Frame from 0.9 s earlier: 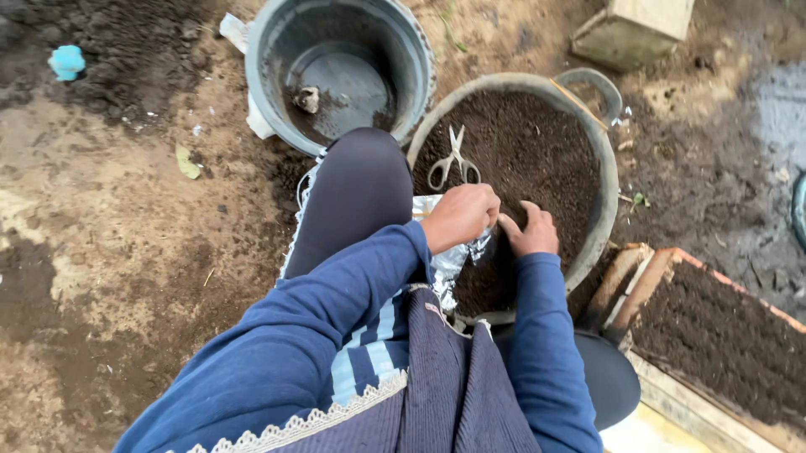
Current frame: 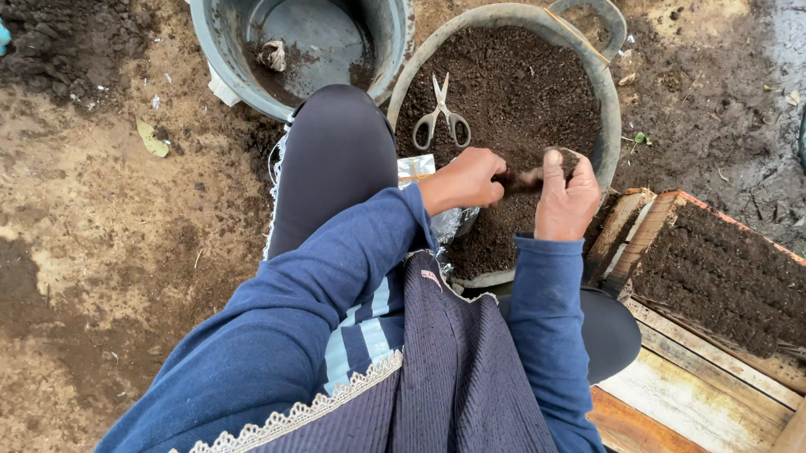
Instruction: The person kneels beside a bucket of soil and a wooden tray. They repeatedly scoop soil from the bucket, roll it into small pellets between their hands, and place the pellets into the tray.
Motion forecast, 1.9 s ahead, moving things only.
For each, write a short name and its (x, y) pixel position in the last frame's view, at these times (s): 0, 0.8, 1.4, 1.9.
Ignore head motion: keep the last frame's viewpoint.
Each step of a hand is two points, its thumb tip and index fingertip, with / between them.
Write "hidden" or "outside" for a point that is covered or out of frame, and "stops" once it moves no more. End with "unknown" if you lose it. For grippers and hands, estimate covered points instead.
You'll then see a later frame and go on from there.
left hand: (499, 185)/(499, 188) (484, 173)/(502, 166) (498, 176)/(516, 152) (505, 199)/(509, 179)
right hand: (554, 151)/(548, 154) (533, 172)/(521, 181) (514, 195)/(511, 181) (496, 213)/(502, 196)

